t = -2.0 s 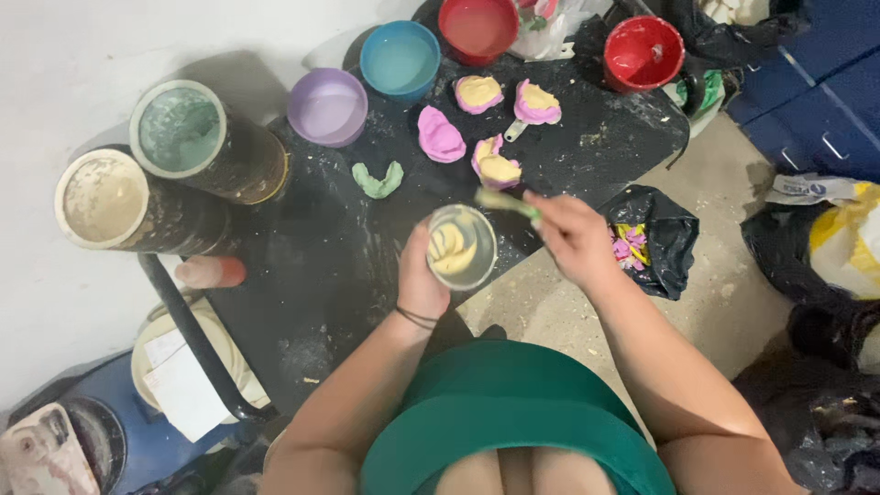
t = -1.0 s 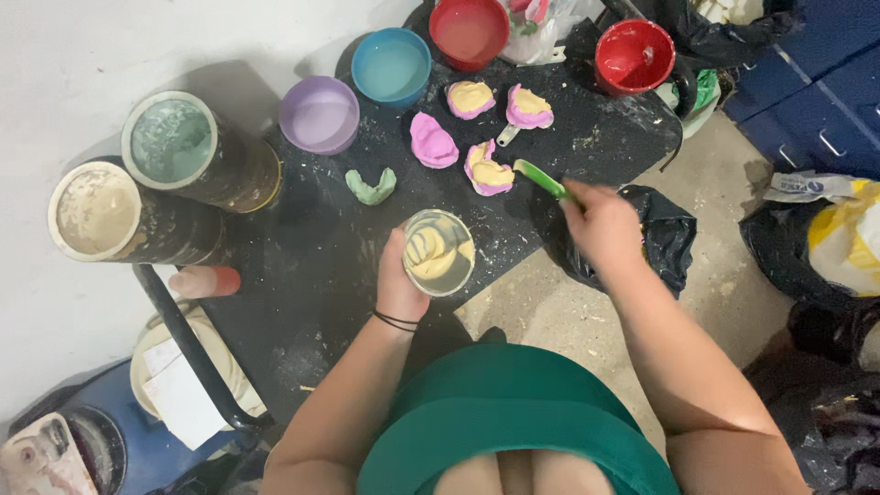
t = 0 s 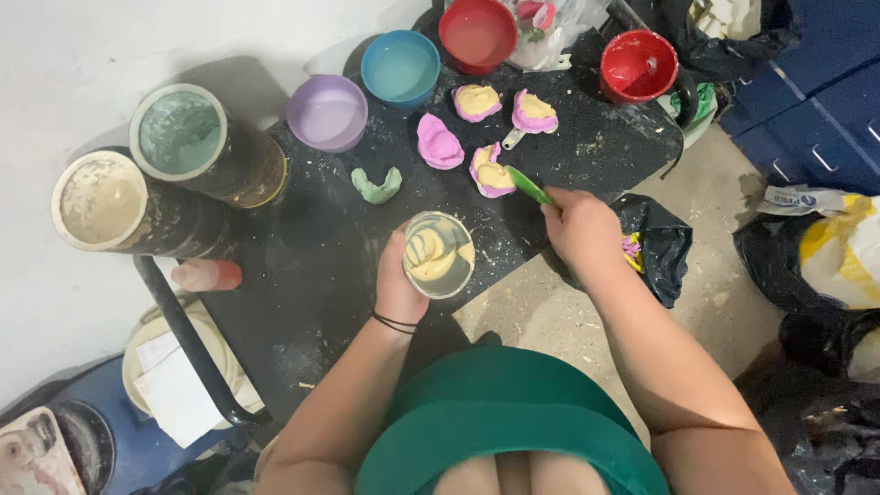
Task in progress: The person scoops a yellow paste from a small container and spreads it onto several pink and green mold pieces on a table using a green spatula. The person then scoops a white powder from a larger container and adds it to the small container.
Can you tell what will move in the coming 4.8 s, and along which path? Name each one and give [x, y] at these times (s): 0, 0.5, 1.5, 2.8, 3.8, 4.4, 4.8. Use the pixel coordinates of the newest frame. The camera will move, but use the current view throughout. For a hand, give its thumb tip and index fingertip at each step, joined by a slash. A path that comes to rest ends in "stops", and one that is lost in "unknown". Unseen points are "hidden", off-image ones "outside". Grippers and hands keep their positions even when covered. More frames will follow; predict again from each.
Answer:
small clear mixing cup: [437, 254] [429, 260] [423, 262] [485, 266] [514, 237] [509, 249] [455, 248]
green spatula: [533, 190] [514, 171] [508, 163] [531, 229] [516, 263] [539, 238] [463, 275]
left hand: [397, 229]/[418, 217] [388, 237]/[410, 223] [380, 241]/[402, 226] [485, 280]/[474, 208] [485, 212]/[493, 184] [503, 238]/[491, 203] [427, 249]/[432, 199]
right hand: [547, 211]/[545, 197] [532, 187]/[526, 170] [526, 182]/[524, 166] [563, 226]/[548, 222] [558, 284]/[541, 265] [576, 251]/[557, 237] [477, 296]/[463, 279]

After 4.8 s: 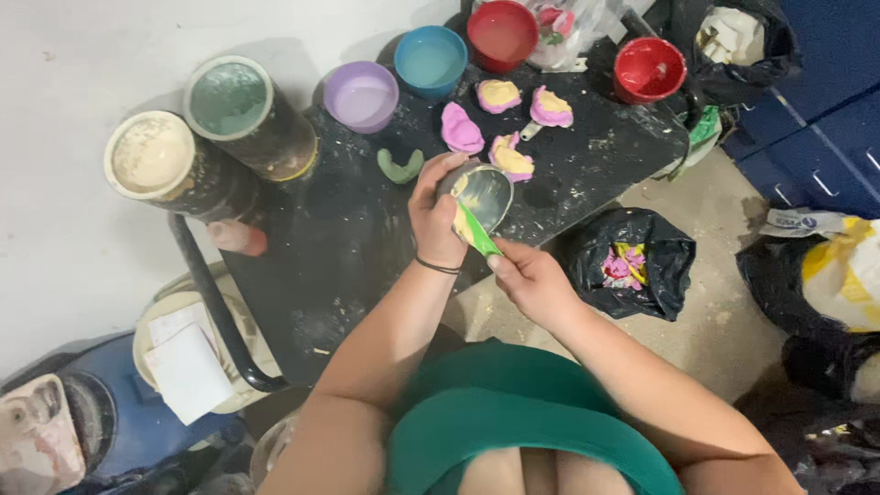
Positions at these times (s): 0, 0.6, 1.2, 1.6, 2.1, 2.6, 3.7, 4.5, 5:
small clear mixing cup: [478, 201] [401, 200] [372, 204] [386, 234] [406, 252] [411, 253] [410, 260] [411, 257] [410, 247]
green spatula: [481, 237] [460, 215] [390, 254] [513, 169] [511, 158] [516, 149] [525, 134] [526, 153] [540, 169]
left hand: [455, 196]/[459, 158] [365, 172]/[376, 165] [339, 205]/[351, 167] [356, 209]/[367, 200] [373, 224]/[398, 216] [380, 224]/[405, 214] [380, 228]/[402, 219] [380, 224]/[409, 216] [378, 214]/[398, 210]
right hand: [494, 256]/[480, 241] [497, 223]/[472, 212] [401, 270]/[396, 261] [508, 194]/[508, 192] [507, 181]/[519, 176] [514, 177]/[524, 167] [533, 145]/[540, 141] [537, 171]/[540, 160] [559, 191]/[556, 168]

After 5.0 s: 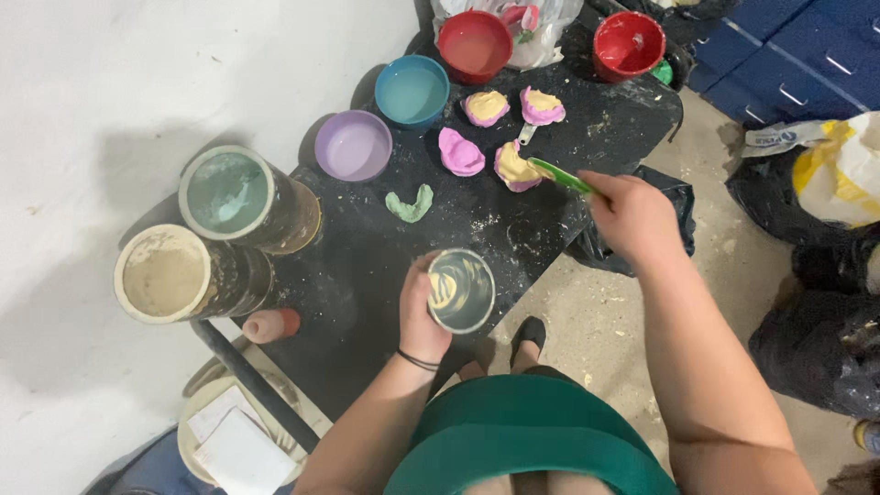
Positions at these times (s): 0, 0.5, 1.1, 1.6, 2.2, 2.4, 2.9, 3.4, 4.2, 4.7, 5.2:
small clear mixing cup: [459, 290] [450, 267] [483, 272] [514, 248] [513, 238] stops
green spatula: [569, 180] [540, 272] [569, 264] [564, 209] [599, 187] [600, 195] [575, 260] [555, 261] [491, 284] [507, 272] [563, 232]
tall dark jar of cream-white powder: [190, 276] [190, 276] [190, 276] [190, 276] [190, 276] [190, 276] [159, 290] [275, 329] [450, 306] [457, 303] [457, 295]
left hand: [425, 271]/[438, 258] [407, 250]/[427, 237] [453, 258]/[460, 240] [493, 271]/[486, 239] [378, 308]/[351, 293] [202, 330]/[156, 324] [150, 327]/[134, 335] [279, 412]/[236, 402] [463, 365]/[430, 336] [484, 356]/[456, 328] [485, 346]/[452, 321]
right hand: [597, 198]/[585, 174] [576, 275]/[557, 272] [590, 266]/[583, 276] [574, 216]/[558, 218] [615, 199]/[612, 213] [609, 217]/[602, 218] [578, 292]/[577, 287] [571, 302]/[564, 256] [499, 287]/[492, 278] [526, 244]/[520, 248] [603, 204]/[597, 205]

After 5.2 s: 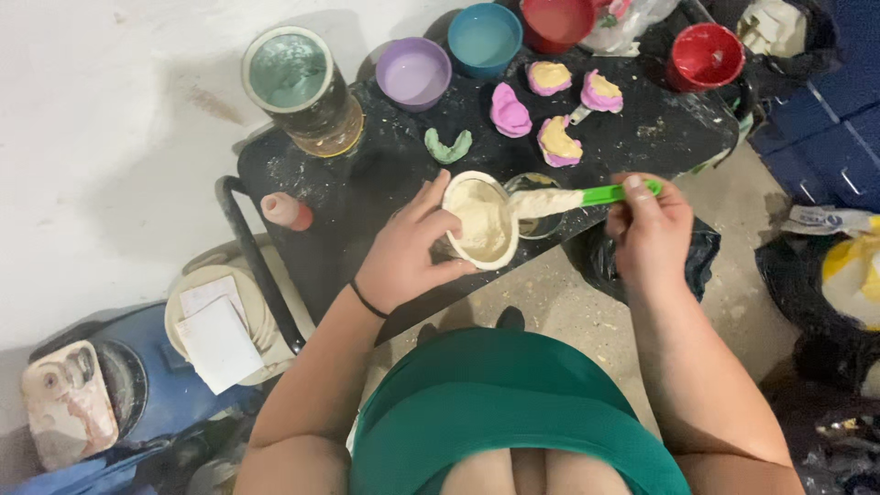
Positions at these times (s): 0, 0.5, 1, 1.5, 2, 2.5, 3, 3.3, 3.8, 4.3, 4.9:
green spatula: [584, 197] [589, 207] [514, 226] [532, 213] [556, 214] [516, 223] [523, 224] [570, 202] [592, 202] [523, 222] [593, 199]
right hand: [631, 178]/[624, 178] [614, 221]/[608, 203] [525, 209]/[519, 211] [563, 192]/[554, 194] [560, 227]/[556, 213] [527, 219]/[520, 209] [553, 205]/[545, 206] [611, 189]/[604, 187] [624, 209]/[619, 195] [540, 208]/[532, 208] [643, 192]/[632, 190]

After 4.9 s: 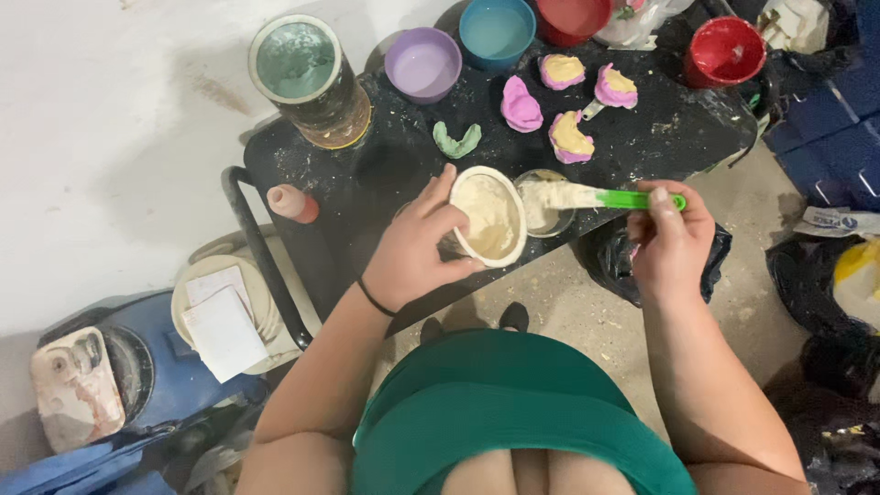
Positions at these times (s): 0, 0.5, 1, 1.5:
green spatula: [605, 198] [572, 208] [577, 207] [540, 214]
tall dark jar of cream-white powder: [470, 220] [463, 219] [422, 239] [177, 179]
left hand: [479, 263]/[461, 232] [464, 267]/[443, 239] [426, 281]/[402, 266] [188, 258]/[167, 228]
right hand: [657, 192]/[646, 190] [583, 209]/[581, 198] [622, 182]/[592, 195] [532, 198]/[522, 213]

